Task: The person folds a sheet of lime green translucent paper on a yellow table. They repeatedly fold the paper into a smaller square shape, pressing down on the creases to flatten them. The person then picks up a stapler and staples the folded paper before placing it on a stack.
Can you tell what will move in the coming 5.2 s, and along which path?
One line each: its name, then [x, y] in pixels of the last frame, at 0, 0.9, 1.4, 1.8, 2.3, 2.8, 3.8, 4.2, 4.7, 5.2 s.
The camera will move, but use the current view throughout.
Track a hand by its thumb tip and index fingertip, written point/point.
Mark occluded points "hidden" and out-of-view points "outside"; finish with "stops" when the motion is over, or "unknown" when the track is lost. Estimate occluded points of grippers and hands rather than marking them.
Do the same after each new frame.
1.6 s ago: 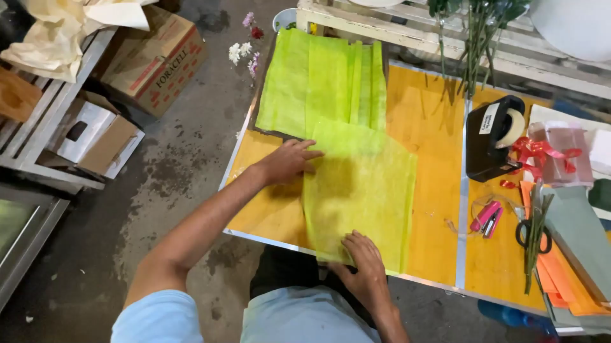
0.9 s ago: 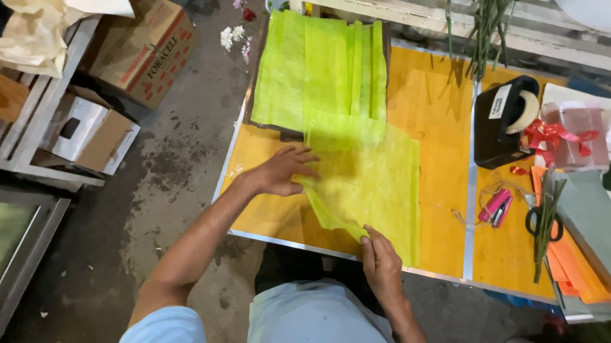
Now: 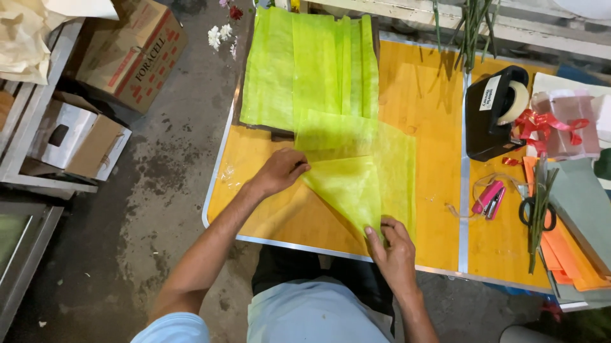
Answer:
lime green translucent paper sheet: [359, 178] [362, 173] [365, 173] [361, 166] [360, 166] [336, 180] [322, 166] [346, 179] [352, 180] [343, 169]
left hand: [309, 165]/[300, 170] [327, 165]/[316, 167] [332, 157]/[320, 160] [318, 144]/[308, 148] [320, 139]/[311, 144] [291, 152]/[284, 159] [286, 137]/[275, 142] [299, 158]/[296, 158] [304, 156]/[301, 153] [295, 130]/[289, 129]
right hand: [368, 232]/[376, 234] [385, 243]/[390, 260] [392, 249]/[394, 255] [390, 246]/[395, 238] [390, 241]/[396, 232] [380, 240]/[385, 229] [344, 249]/[345, 237] [396, 231]/[411, 213] [389, 243]/[396, 229] [352, 239]/[352, 235]

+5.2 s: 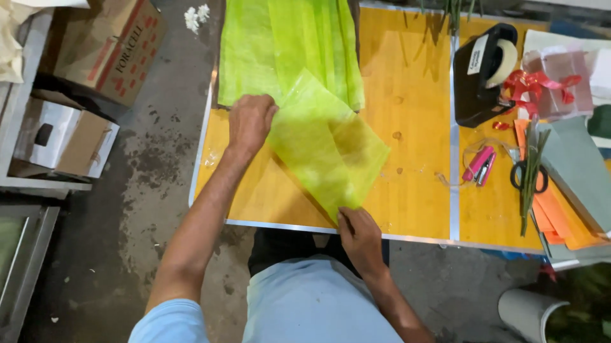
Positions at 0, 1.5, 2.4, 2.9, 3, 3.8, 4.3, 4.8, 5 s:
lime green translucent paper sheet: [327, 145] [298, 150] [346, 182] [370, 177] [368, 177] [386, 172] [380, 151] [379, 142] [377, 139]
left hand: [276, 108]/[270, 107] [306, 169]/[284, 144] [350, 228]/[346, 185] [362, 206]/[366, 167] [357, 205]/[363, 170] [387, 116]/[383, 89] [346, 130]/[356, 105] [369, 231]/[372, 209] [358, 224]/[362, 206]
right hand: [340, 214]/[339, 210] [439, 199]/[494, 198] [373, 141]/[375, 124] [373, 133]/[376, 123] [371, 140]/[372, 126] [405, 141]/[408, 137] [403, 122]/[407, 121] [401, 109]/[403, 116] [399, 108]/[401, 111]

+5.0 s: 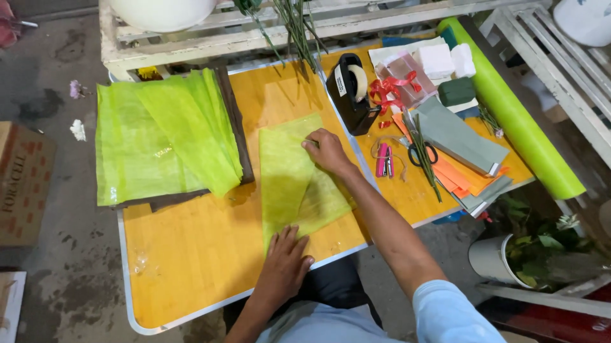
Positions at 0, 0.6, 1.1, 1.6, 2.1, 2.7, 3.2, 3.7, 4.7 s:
left hand: [311, 259]/[308, 240] [274, 248]/[275, 238] [265, 241]/[262, 238] [250, 240]/[250, 226] [263, 249]/[263, 249] [262, 251]/[264, 242] [269, 230]/[264, 228] [307, 237]/[295, 209] [270, 232]/[265, 228]
right hand: [303, 143]/[306, 144] [302, 139]/[303, 137] [300, 135]/[303, 136] [296, 137]/[302, 139] [296, 134]/[301, 139] [292, 146]/[297, 142] [287, 145]/[296, 143] [285, 145]/[290, 143] [282, 137]/[289, 139]

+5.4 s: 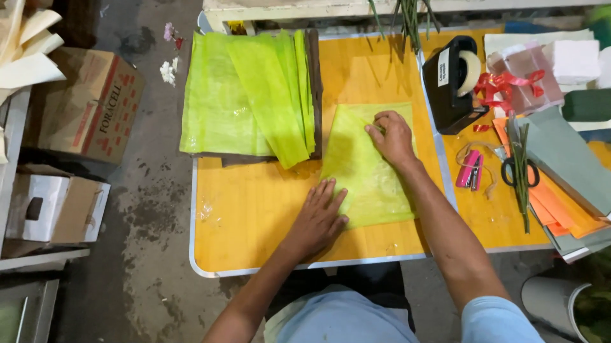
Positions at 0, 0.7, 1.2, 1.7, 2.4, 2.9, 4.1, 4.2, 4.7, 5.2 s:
lime green translucent paper sheet: [367, 167] [369, 165] [369, 162] [365, 162] [363, 165] [369, 152] [356, 141] [355, 142] [348, 139] [349, 139]
left hand: [348, 220]/[346, 191] [348, 202]/[355, 179] [350, 203]/[355, 179] [347, 201]/[353, 182] [343, 210]/[345, 192] [347, 212]/[347, 208] [327, 207]/[325, 192] [323, 208]/[322, 194] [322, 206]/[320, 192] [322, 205]/[318, 190]
right hand: [367, 128]/[375, 128] [375, 127]/[382, 125] [400, 228]/[403, 219] [402, 213]/[398, 211] [411, 203]/[404, 202] [373, 163]/[373, 152] [366, 132]/[367, 129] [364, 131]/[367, 130] [356, 129]/[361, 128] [349, 126]/[355, 124]

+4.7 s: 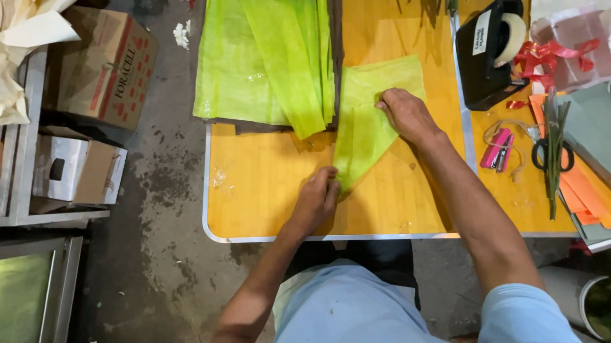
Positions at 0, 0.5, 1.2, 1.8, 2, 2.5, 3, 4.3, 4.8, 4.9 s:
lime green translucent paper sheet: [369, 114] [370, 115] [374, 117] [376, 121] [376, 117] [373, 113] [374, 112] [377, 105] stops
left hand: [337, 183]/[336, 169] [338, 183]/[335, 167] [353, 190]/[344, 186] [347, 193]/[351, 175] [369, 172]/[365, 161] [377, 174]/[369, 144] [377, 177]/[372, 145] [374, 177]/[370, 148] [374, 176]/[367, 155] [375, 177]/[366, 156]
right hand: [378, 104]/[384, 104] [370, 101]/[377, 99] [379, 118]/[388, 119] [370, 107]/[379, 105] [369, 110]/[378, 108] [380, 105]/[390, 105] [382, 101]/[392, 102] [344, 113]/[343, 94] [343, 123]/[339, 105] [341, 133]/[338, 120]

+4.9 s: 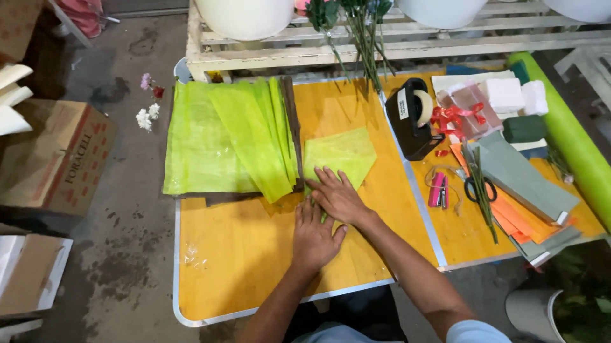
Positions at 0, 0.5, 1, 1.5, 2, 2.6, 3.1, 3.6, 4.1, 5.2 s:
left hand: [347, 229]/[336, 211] [346, 227]/[337, 202] [345, 226]/[338, 201] [346, 227]/[337, 202] [346, 226]/[338, 200] [347, 225]/[339, 199] [348, 227]/[340, 199] [348, 226]/[339, 199] [346, 243]/[332, 212] [330, 263]/[315, 247]
right hand: [311, 193]/[306, 181] [315, 156]/[313, 140] [318, 149]/[316, 137] [330, 161]/[332, 145] [337, 160]/[340, 148] [342, 155]/[342, 145] [358, 136]/[362, 124] [357, 139]/[357, 122] [318, 191]/[313, 177] [313, 199]/[314, 176]

